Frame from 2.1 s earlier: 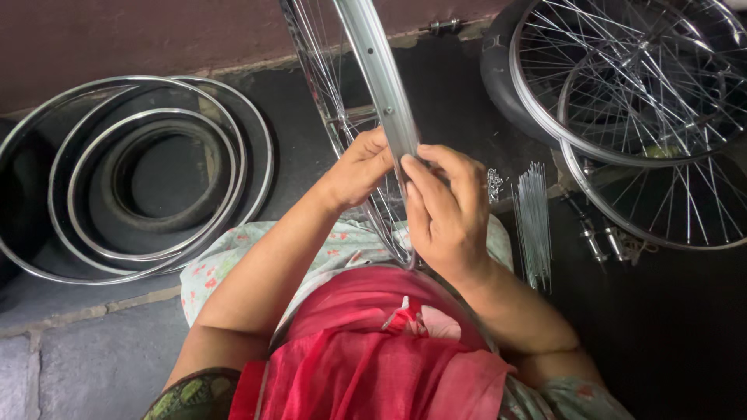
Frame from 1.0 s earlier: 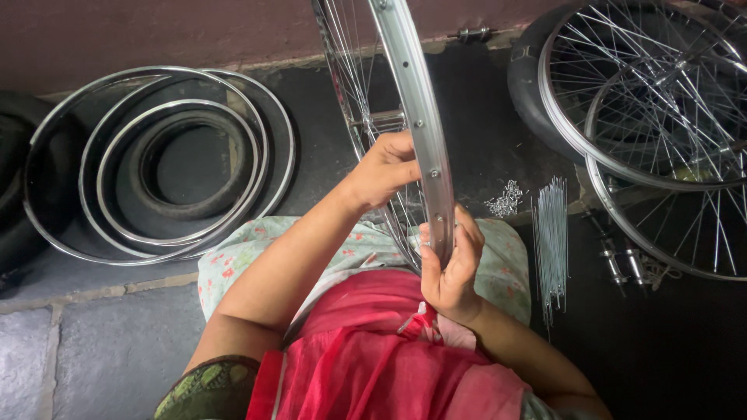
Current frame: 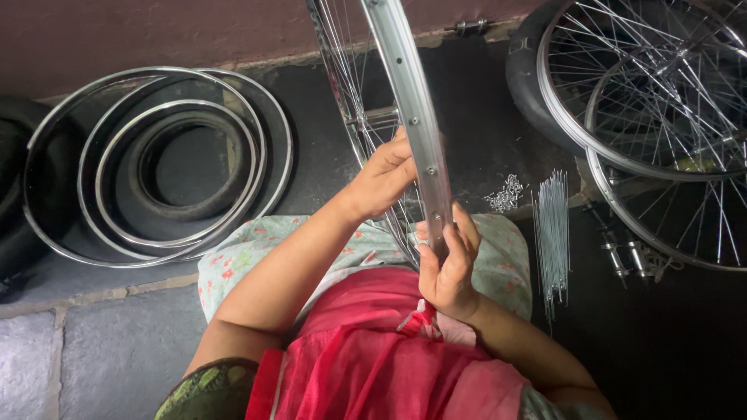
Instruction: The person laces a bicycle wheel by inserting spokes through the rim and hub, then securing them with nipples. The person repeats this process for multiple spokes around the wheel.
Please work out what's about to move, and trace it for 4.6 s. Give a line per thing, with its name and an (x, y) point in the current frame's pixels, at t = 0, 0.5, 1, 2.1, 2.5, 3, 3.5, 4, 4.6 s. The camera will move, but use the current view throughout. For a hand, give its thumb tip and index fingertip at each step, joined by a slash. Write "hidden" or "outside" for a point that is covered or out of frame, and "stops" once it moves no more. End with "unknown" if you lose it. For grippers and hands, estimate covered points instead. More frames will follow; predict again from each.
partly laced bicycle wheel: (384, 118) (382, 117) (382, 117) (379, 117) (378, 118) (378, 116) (347, 103) (354, 107) (355, 116)
left hand: (431, 162)/(443, 165) (423, 170)/(428, 160) (427, 155)/(452, 150) (419, 192)/(420, 188) (427, 218)/(427, 210) (411, 209)/(414, 202) (323, 196)/(305, 168) (300, 237)/(279, 202) (278, 204)/(239, 148)
right hand: (426, 242)/(447, 227) (425, 242)/(450, 228) (425, 243)/(449, 228) (452, 220)/(443, 218) (443, 217)/(435, 220) (427, 226)/(411, 221) (450, 200)/(456, 180) (537, 262)/(550, 260) (554, 256)/(563, 257)

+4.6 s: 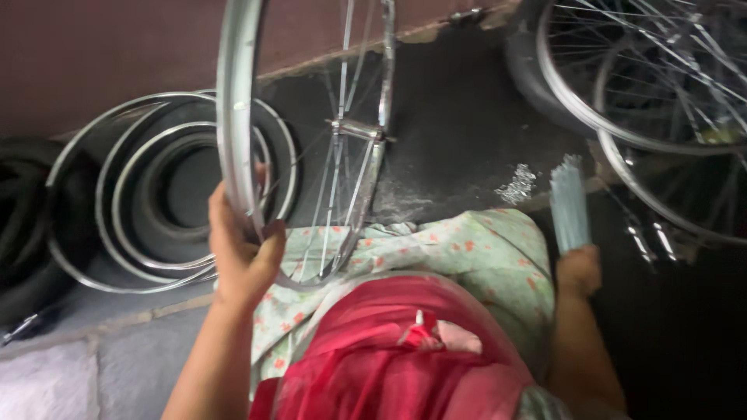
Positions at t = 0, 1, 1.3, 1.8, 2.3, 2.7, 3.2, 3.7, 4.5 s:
partly laced bicycle wheel: (344, 129) (316, 127) (320, 129) (320, 129) (325, 131) (322, 128) (323, 129) (332, 131) (342, 125)
thin steel spoke: hidden (403, 157) (405, 159) (406, 161) (410, 159) (412, 162) (411, 163) (400, 153) (353, 118)
left hand: (276, 226)/(231, 175) (191, 210)/(141, 160) (196, 212)/(153, 162) (193, 221)/(153, 168) (197, 220)/(157, 169) (196, 219)/(158, 170) (199, 223)/(160, 173) (213, 229)/(182, 185) (261, 165)/(263, 154)
right hand: (573, 246)/(583, 246) (484, 181)/(448, 176) (483, 184)/(448, 178) (479, 175)/(448, 176) (488, 180)/(457, 180) (483, 181)/(453, 180) (483, 183)/(452, 181) (440, 159)/(433, 165) (370, 131)/(383, 109)

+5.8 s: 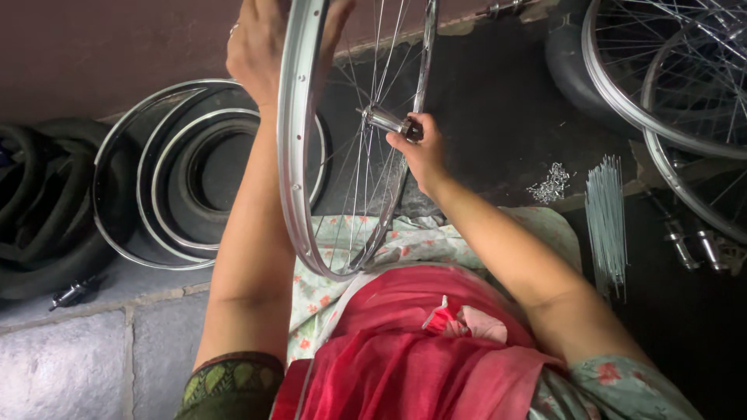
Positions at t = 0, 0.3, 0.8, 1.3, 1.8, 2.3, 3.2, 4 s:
partly laced bicycle wheel: (373, 120) (379, 121) (380, 120) (374, 119) (372, 118) (389, 110) (390, 95) (440, 104)
thin steel spoke: (353, 77) (358, 78) (341, 88) (344, 148) (338, 167) (348, 155) (345, 135) hidden
left hand: outside/(288, 13) (339, 9)/(343, 17) (285, 58)/(301, 45) (307, 211)/(308, 158) (320, 233)/(314, 204) (319, 234)/(316, 196) (302, 198)/(300, 178) (500, 156)/(487, 136)
right hand: (389, 136)/(405, 116) (392, 138)/(408, 118) (390, 135)/(409, 113) (396, 136)/(397, 113) (399, 135)/(389, 125) (452, 136)/(454, 110) (584, 163)/(587, 169) (447, 266)/(446, 257)

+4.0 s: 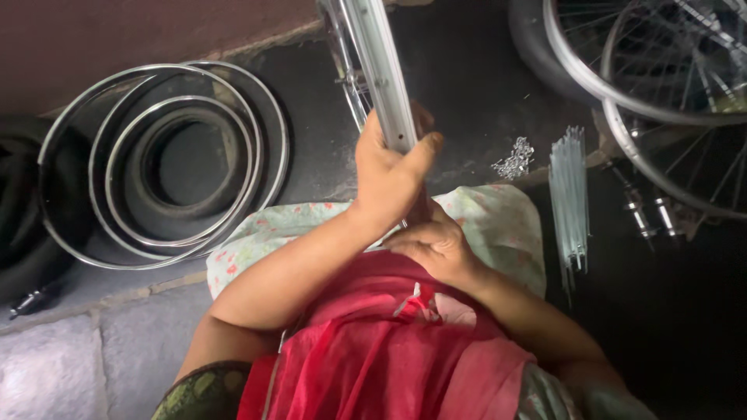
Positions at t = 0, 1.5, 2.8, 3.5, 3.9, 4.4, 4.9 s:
partly laced bicycle wheel: (371, 84) (371, 94) (369, 90) (361, 94) stops
small silver spoke nipple: hidden (455, 181) hidden (422, 188) (421, 187) (426, 182) (421, 186)
left hand: (435, 138)/(420, 117) (433, 170)/(439, 169) (432, 169)/(435, 162) (420, 173)/(426, 179) (411, 181)/(422, 175) (420, 179)/(429, 179) (414, 181)/(427, 180)
right hand: (396, 253)/(393, 245) (463, 182)/(465, 175) (441, 189)/(436, 184) (436, 201)/(424, 191) (432, 202)/(431, 199) (441, 212)/(474, 187) (436, 229)/(445, 199)

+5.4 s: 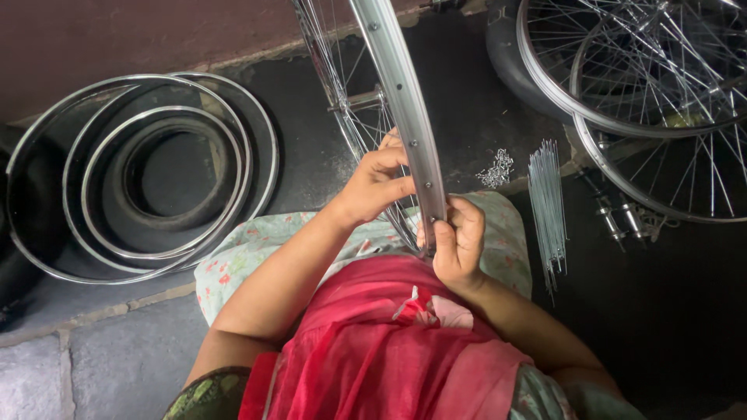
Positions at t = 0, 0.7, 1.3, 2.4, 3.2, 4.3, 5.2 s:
left hand: (424, 188)/(426, 175) (416, 176)/(439, 168) (420, 183)/(434, 189) (422, 219)/(425, 209) (409, 150)/(410, 148) (410, 154)/(427, 142) (378, 42)/(392, 38)
right hand: (439, 226)/(448, 198) (436, 225)/(440, 202) (433, 223)/(428, 219) stops

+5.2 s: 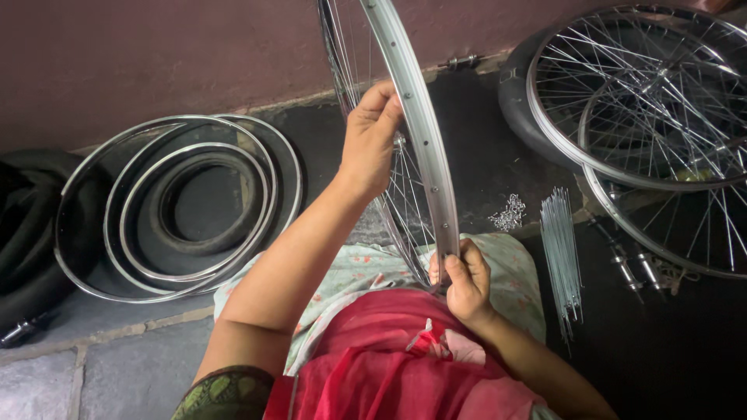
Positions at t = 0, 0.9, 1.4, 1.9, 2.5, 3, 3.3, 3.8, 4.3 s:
partly laced bicycle wheel: (397, 138) (358, 143) (349, 147) (367, 143) (366, 144) (325, 138) (313, 140) (313, 141) (323, 144)
thin steel spoke: hidden hidden hidden hidden (600, 257) (447, 196) (414, 179) (401, 187) (405, 179)
left hand: (402, 97)/(414, 94) (346, 194)/(310, 119) (256, 226)/(250, 175) (282, 253)/(251, 221) (256, 194)/(236, 170) (205, 205)/(181, 179) (199, 215)/(173, 189) (200, 216)/(173, 191) (207, 223)/(185, 197)
right hand: (452, 257)/(445, 258) (392, 265)/(387, 243) (552, 284)/(579, 283) (578, 285)/(578, 284) (592, 286)/(599, 278) (447, 216)/(448, 203) (445, 196)/(427, 186) (433, 199)/(413, 191) (436, 188)/(429, 186)

